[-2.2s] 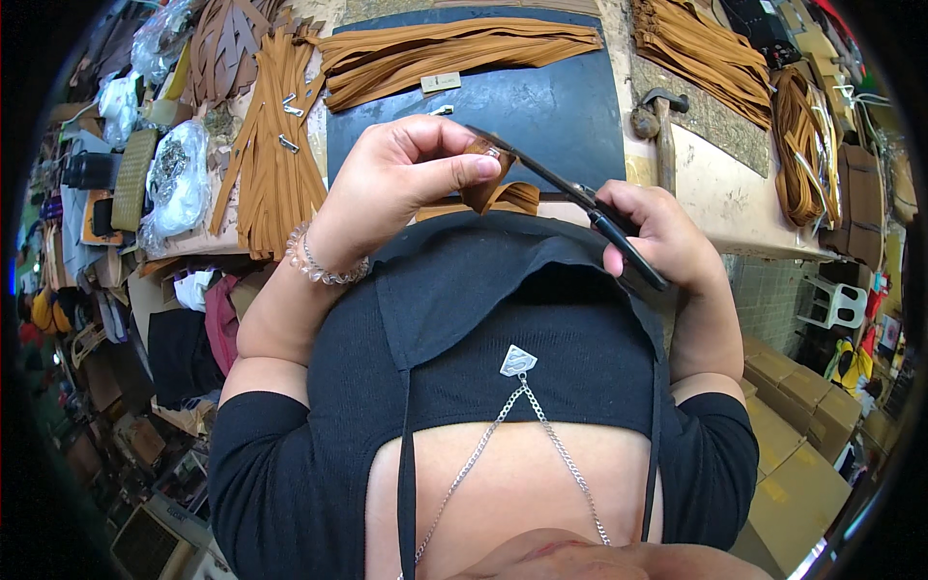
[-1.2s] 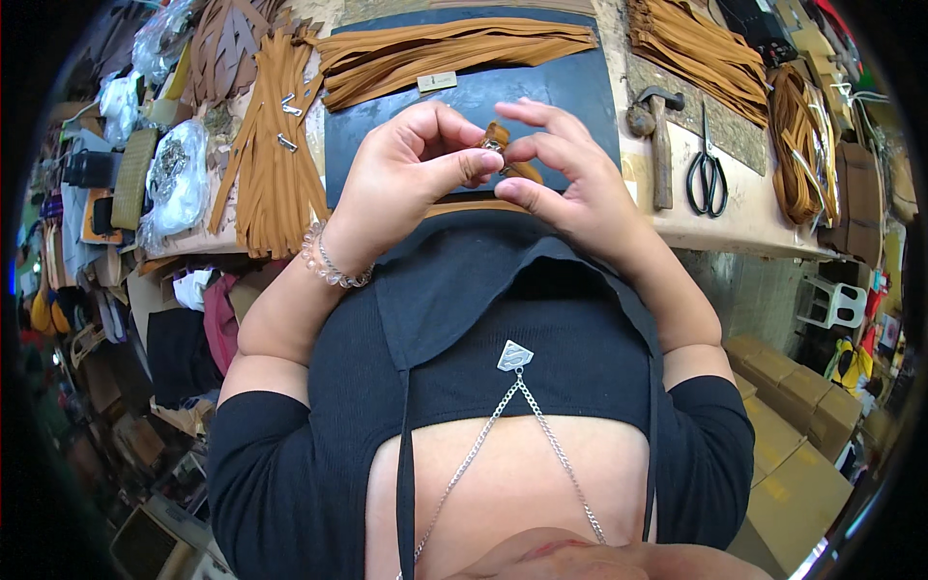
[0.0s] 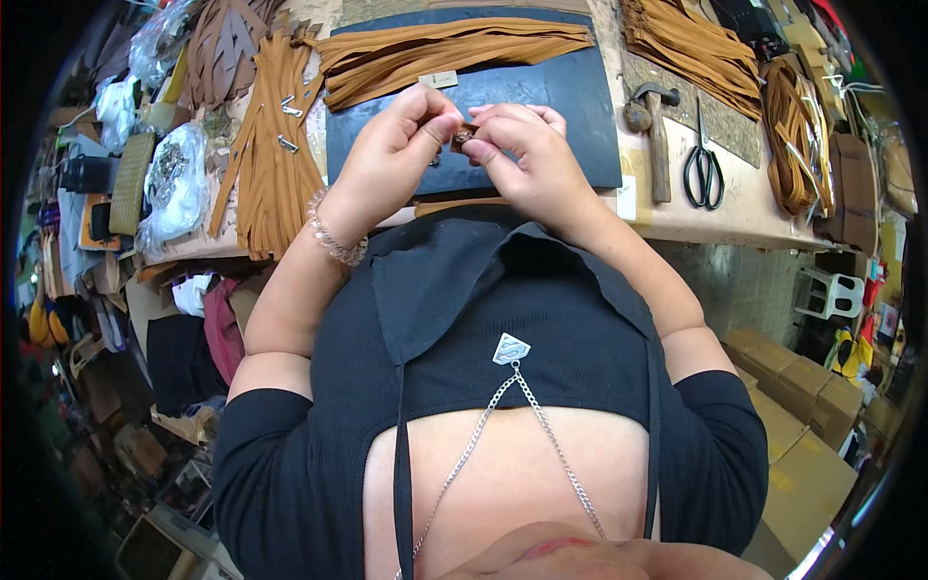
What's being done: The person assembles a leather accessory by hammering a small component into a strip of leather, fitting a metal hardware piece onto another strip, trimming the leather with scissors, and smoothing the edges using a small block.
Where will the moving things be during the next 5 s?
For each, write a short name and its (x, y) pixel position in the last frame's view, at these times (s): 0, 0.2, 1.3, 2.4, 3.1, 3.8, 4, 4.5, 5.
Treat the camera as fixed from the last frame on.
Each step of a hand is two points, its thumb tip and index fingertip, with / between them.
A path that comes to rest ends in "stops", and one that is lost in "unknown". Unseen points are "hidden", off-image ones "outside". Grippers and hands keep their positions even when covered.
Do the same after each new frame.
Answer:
tan zipper strip: (471, 138) (467, 158) hidden (460, 203) (461, 204) (454, 153) (450, 146) (456, 148) (459, 150)
left hand: (452, 123)/(453, 125) (462, 141)/(461, 142) (452, 133)/(452, 139) (439, 115)/(437, 124) (461, 146)/(463, 141) (438, 130)/(443, 131) (437, 127)/(437, 129) (427, 140)/(439, 137) (427, 149)/(443, 141)
right hand: (470, 153)/(477, 153) (466, 156)/(474, 160) (463, 151)/(471, 152) (459, 134)/(465, 140) (468, 162)/(488, 171) (455, 163)/(467, 174) stops

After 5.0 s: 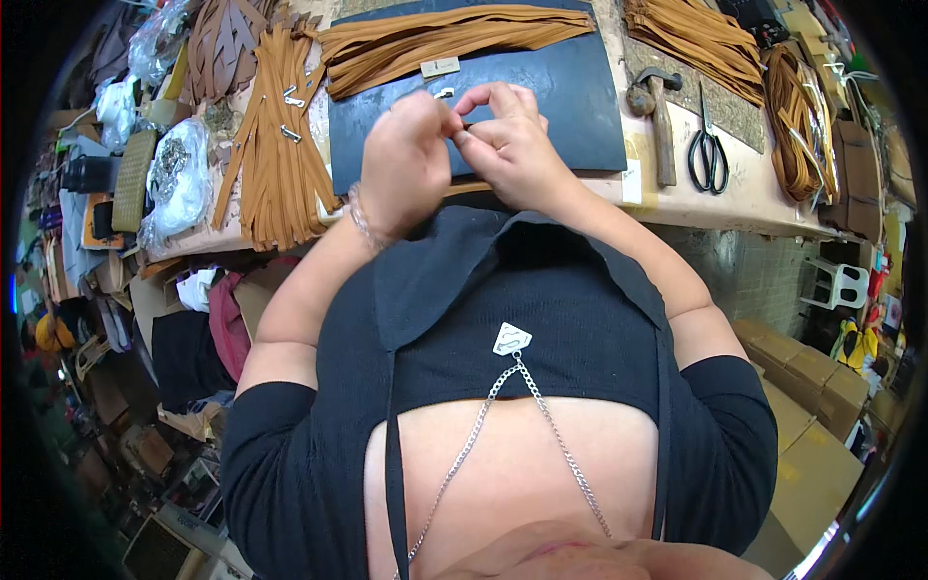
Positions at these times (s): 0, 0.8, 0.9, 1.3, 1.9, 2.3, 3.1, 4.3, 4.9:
tan zipper strip: (464, 133) (459, 130) (465, 126) (459, 129) (457, 131) (464, 131) (412, 80) (404, 150) (420, 140)
left hand: (432, 132)/(449, 124) (429, 124)/(443, 117) (429, 126)/(443, 120) (430, 125)/(442, 117) (407, 99)/(441, 105) (453, 136)/(450, 139) (339, 56)/(393, 41) (363, 159)/(373, 112) (421, 99)/(415, 83)
right hand: (457, 144)/(471, 158) (459, 143)/(472, 153) (460, 140)/(473, 151) (458, 147)/(470, 159) (468, 144)/(480, 167) (460, 155)/(470, 167) (475, 141)/(486, 158) (517, 125)/(511, 113) (461, 77)/(460, 68)

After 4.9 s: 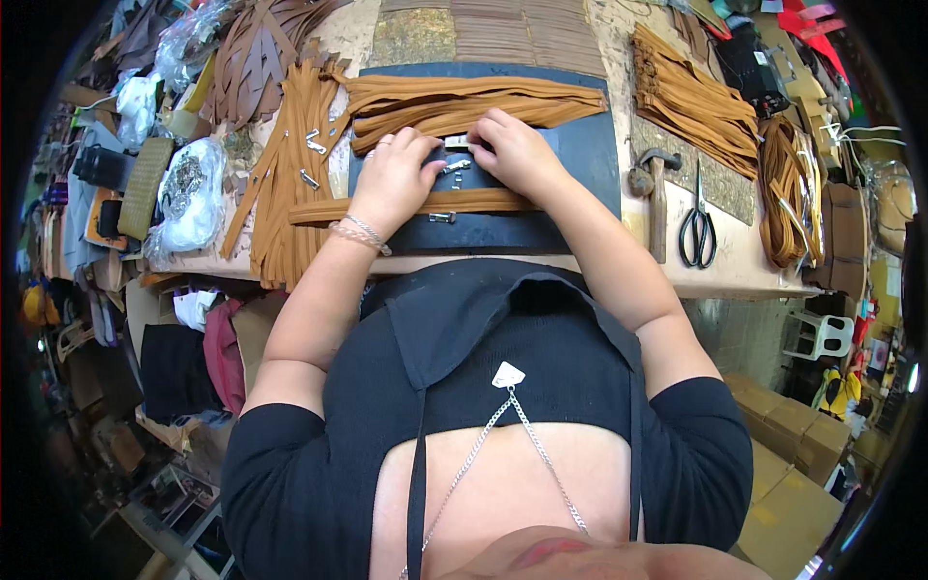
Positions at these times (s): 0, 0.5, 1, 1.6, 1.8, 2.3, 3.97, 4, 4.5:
tan zipper strip: (428, 203) (428, 203) (424, 204) (422, 205) (422, 204) (398, 206) (459, 204) (458, 205) (419, 210)
small beige block: (457, 141) (499, 136) (542, 134) stops
small brown leather tab: hidden (471, 150) (565, 179) (547, 204) (548, 204) (545, 202) (554, 217) stops
left hand: (438, 164)/(434, 147) (455, 157)/(451, 149) (523, 221)/(537, 205) (514, 223)/(534, 210) (514, 224)/(534, 210) (507, 201)/(520, 184) (418, 204)/(447, 193) (411, 206)/(441, 195) (521, 241)/(528, 219)
right hand: (477, 146)/(477, 136) (524, 157)/(523, 145) (572, 181)/(570, 176) (553, 201)/(558, 199) (552, 199)/(559, 197) (547, 199)/(558, 196) (562, 233)/(558, 225) (561, 233)/(557, 224) (562, 226)/(562, 216)

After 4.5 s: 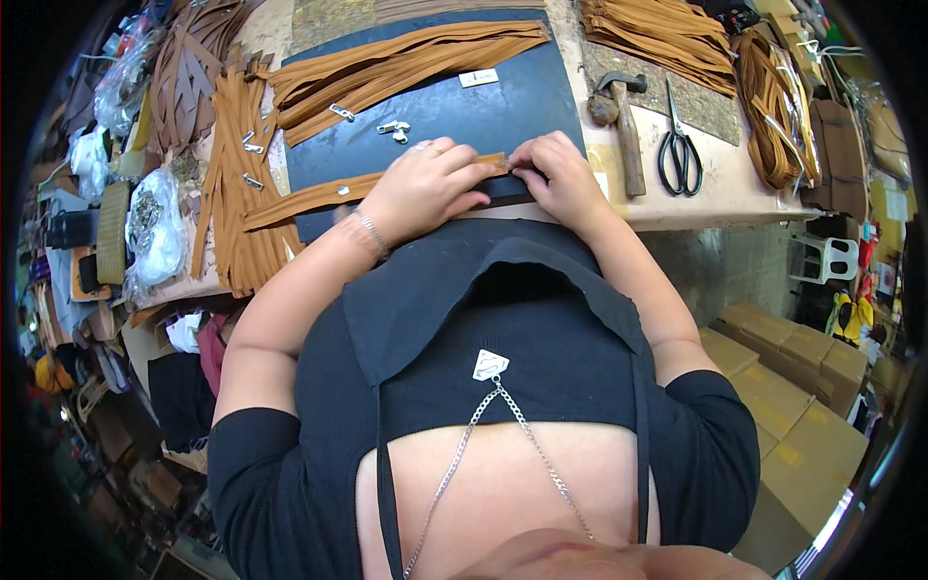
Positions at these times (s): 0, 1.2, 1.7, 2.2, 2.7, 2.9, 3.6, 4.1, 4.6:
left hand: (476, 196)/(479, 171) (483, 175)/(483, 165) (476, 173)/(484, 167) (471, 173)/(494, 168) (481, 169)/(490, 161) stops

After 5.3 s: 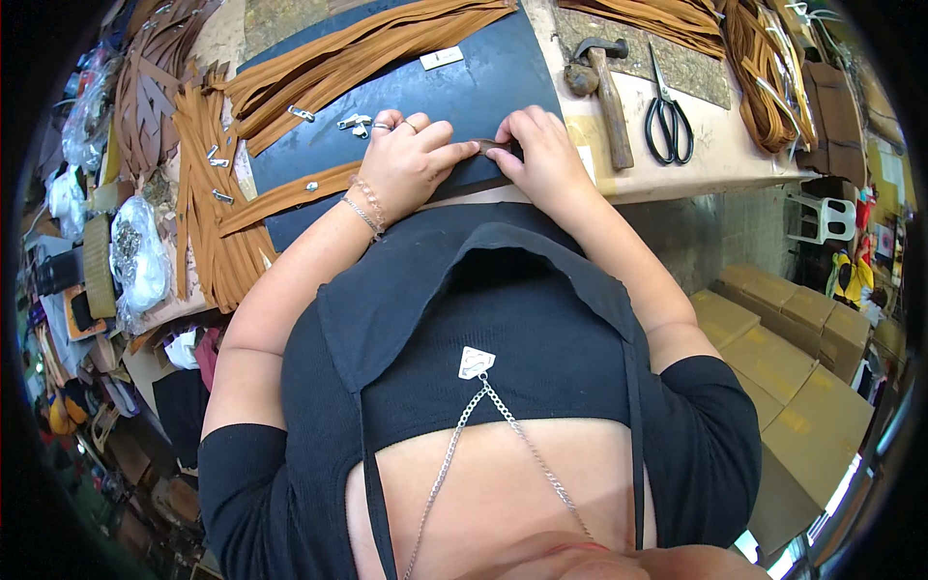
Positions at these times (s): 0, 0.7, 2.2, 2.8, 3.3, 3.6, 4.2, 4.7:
wooden-handled hammer: (608, 96) (608, 96) (608, 96) (608, 96) (608, 96) (608, 90) (581, 151) (539, 172)
small brown leather tab: (493, 145) (474, 147) (475, 148) (476, 147) (487, 143) (486, 143) stops
left hand: (449, 159)/(478, 146) (458, 159)/(461, 148) (461, 157)/(463, 148) (461, 157)/(463, 147) (479, 153)/(466, 148) (467, 152)/(467, 149) (458, 147)/(447, 145) (461, 147)/(446, 146)
right hand: (498, 145)/(504, 125) (489, 148)/(487, 140) (486, 155)/(489, 147) (487, 152)/(490, 145) (508, 145)/(508, 132) (607, 110)/(622, 76) (568, 201)/(557, 161) (564, 204)/(552, 167)

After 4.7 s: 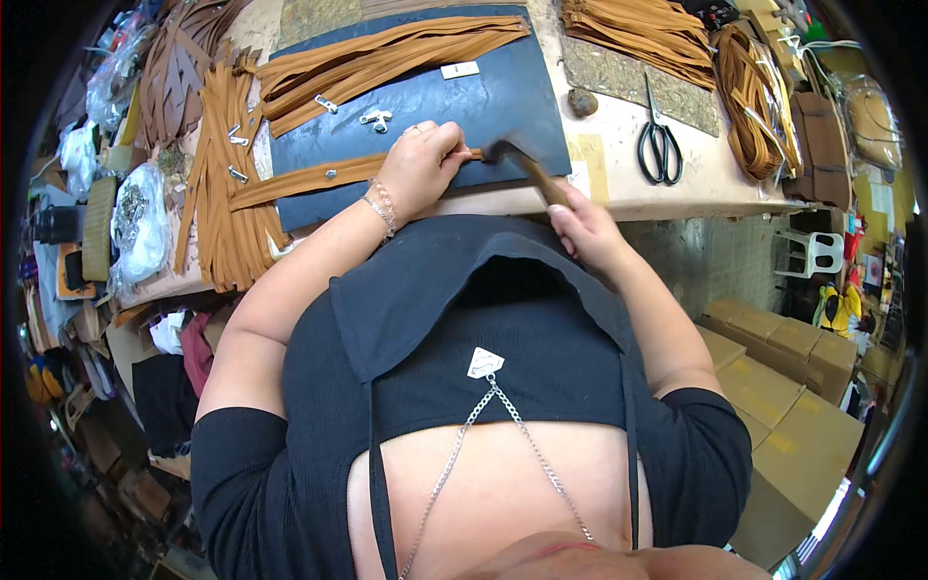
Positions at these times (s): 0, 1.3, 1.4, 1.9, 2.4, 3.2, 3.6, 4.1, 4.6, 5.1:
wooden-handled hammer: (539, 177) (619, 105) stops
tan zipper strip: (357, 170) (388, 136) (361, 137) (218, 149) (220, 146) hidden hidden hidden hidden hidden
small brown leather tab: (486, 154) (507, 106) (496, 98) hidden hidden hidden hidden hidden hidden hidden
tan zipper strip: hidden hidden hidden hidden hidden hidden (435, 30) (437, 25) (453, 85) (349, 129)
tan zipper strip: hidden hidden hidden hidden hidden hidden hidden hidden (451, 109) (356, 155)
left hand: (468, 153)/(455, 150) (371, 158)/(363, 157) (328, 161)/(325, 168) (239, 165)/(227, 167) (236, 169)/(215, 164) (367, 53)/(359, 43) (428, 32)/(423, 30) (424, 28)/(400, 34) (424, 106)/(384, 104) (326, 148)/(310, 144)
right hand: (560, 210)/(550, 177) (506, 108)/(504, 95) (489, 106)/(485, 87) outside (495, 567)/(416, 556) (500, 259)/(462, 226) (494, 68)/(487, 37) (507, 43)/(486, 28) (482, 32)/outside (453, 127)/(442, 125)

